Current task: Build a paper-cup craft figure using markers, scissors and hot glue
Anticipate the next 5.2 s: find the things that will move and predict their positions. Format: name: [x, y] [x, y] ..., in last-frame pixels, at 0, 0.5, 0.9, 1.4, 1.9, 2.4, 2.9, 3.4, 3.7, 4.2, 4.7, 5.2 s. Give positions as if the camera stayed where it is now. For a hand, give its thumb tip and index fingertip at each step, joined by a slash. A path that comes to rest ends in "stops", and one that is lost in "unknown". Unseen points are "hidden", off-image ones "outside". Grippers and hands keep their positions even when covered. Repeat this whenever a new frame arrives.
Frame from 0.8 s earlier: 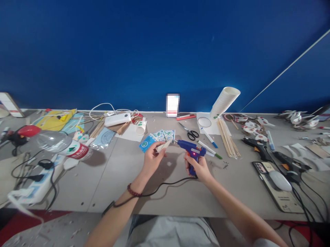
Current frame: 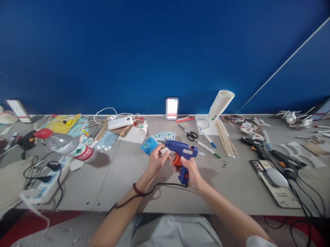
blue hot glue gun: [183, 152] [155, 159] [136, 165] [116, 170] [113, 174] [114, 179] stops
striped paper triangle: [164, 150] [172, 147] [178, 143] [181, 146] [178, 145] [178, 146] [175, 141] [179, 145] [187, 137] [186, 137] [185, 142] [186, 140]
left hand: [169, 151]/[167, 149] [175, 149]/[173, 145] [182, 146]/[180, 142] [183, 149]/[181, 145] [181, 147]/[179, 144] [180, 148]/[178, 143] [173, 144]/[172, 139] [176, 147]/[178, 143] [175, 143]/[173, 148] [168, 143]/[170, 130] [167, 144]/[172, 133] [168, 144]/[173, 133]

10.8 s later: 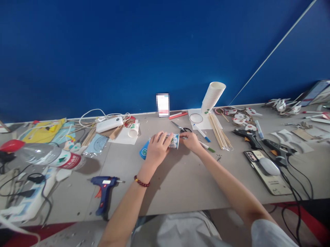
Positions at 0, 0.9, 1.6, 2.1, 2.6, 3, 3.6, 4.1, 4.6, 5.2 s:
striped paper triangle: hidden hidden [183, 135] [187, 132] [189, 134] [190, 134] [189, 133] [182, 124] [176, 120] [180, 128]
blue patterned paper cup stack: [160, 144] [160, 144] [159, 141] [163, 141] [166, 142] [166, 142] [166, 142] [163, 142] [165, 153] [170, 159]
left hand: [167, 145]/[173, 134] [167, 146]/[173, 135] [165, 142]/[166, 129] [168, 142]/[167, 130] [170, 143]/[171, 132] [170, 143]/[172, 132] [170, 142]/[169, 131] [169, 141]/[162, 129] [167, 139]/[163, 131] [176, 157]/[168, 139]
right hand: [178, 139]/[176, 138] [178, 139]/[177, 139] [183, 130]/[180, 127] [177, 134]/[177, 133] [177, 134]/[178, 137] [178, 134]/[180, 137] [176, 135]/[176, 139] [182, 133]/[178, 135] [184, 130]/[181, 135] [181, 135]/[176, 140]

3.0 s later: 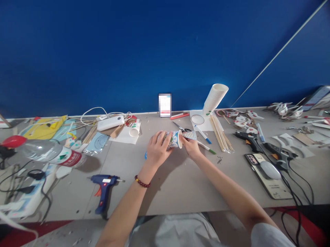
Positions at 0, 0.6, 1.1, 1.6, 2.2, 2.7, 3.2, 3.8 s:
striped paper triangle: [191, 135] [190, 134] [183, 125] [177, 121] [181, 128] [182, 128] [184, 134] [183, 136]
blue patterned paper cup stack: [167, 142] [166, 142] [163, 142] [165, 153] [170, 159] [171, 160] [169, 165] [167, 167]
left hand: [171, 144]/[172, 133] [170, 142]/[170, 132] [170, 141]/[162, 129] [167, 140]/[164, 131] [176, 158]/[168, 140] [177, 160]/[168, 140] [178, 163]/[172, 143] [176, 162]/[171, 144]
right hand: [179, 135]/[180, 137] [177, 136]/[176, 140] [182, 134]/[178, 135] [184, 131]/[181, 136] [181, 136]/[177, 140] [180, 139]/[178, 140] [174, 143]/[173, 144] [172, 144]/[173, 147]

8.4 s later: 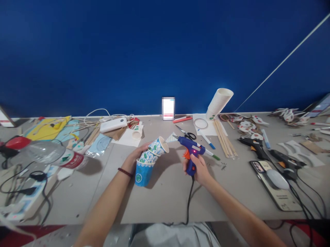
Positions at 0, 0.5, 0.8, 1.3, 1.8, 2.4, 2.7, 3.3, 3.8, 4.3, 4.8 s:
blue hot glue gun: [193, 150] [191, 152] [187, 157] stops
right hand: [189, 155]/[185, 156] [184, 157]/[182, 156] [180, 161]/[180, 160] [180, 160]/[181, 163] [180, 160]/[181, 163] [180, 161]/[182, 164] [180, 161]/[182, 166] [180, 161]/[183, 167] [180, 161]/[183, 167] [180, 162]/[182, 165] [179, 163]/[180, 165]

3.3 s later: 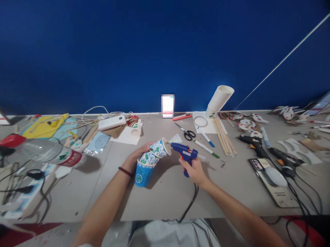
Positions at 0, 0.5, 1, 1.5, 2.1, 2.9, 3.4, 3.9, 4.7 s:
blue hot glue gun: [186, 154] [186, 155] [186, 155] [185, 155] [184, 156] [186, 156] [185, 156] [183, 157] [181, 160]
left hand: [151, 148]/[163, 144] [151, 148]/[163, 144] [151, 148]/[163, 144] [150, 148]/[163, 144] [151, 148]/[163, 144] [150, 148]/[164, 137] [149, 148]/[162, 140] [150, 148]/[160, 145] [151, 150]/[159, 146]
right hand: [179, 159]/[183, 165] [179, 159]/[182, 165] [179, 160]/[181, 163] [179, 161]/[179, 163] [179, 160]/[179, 164] [179, 161]/[182, 165] [179, 161]/[180, 164] [178, 162]/[178, 166] [177, 164]/[177, 161]

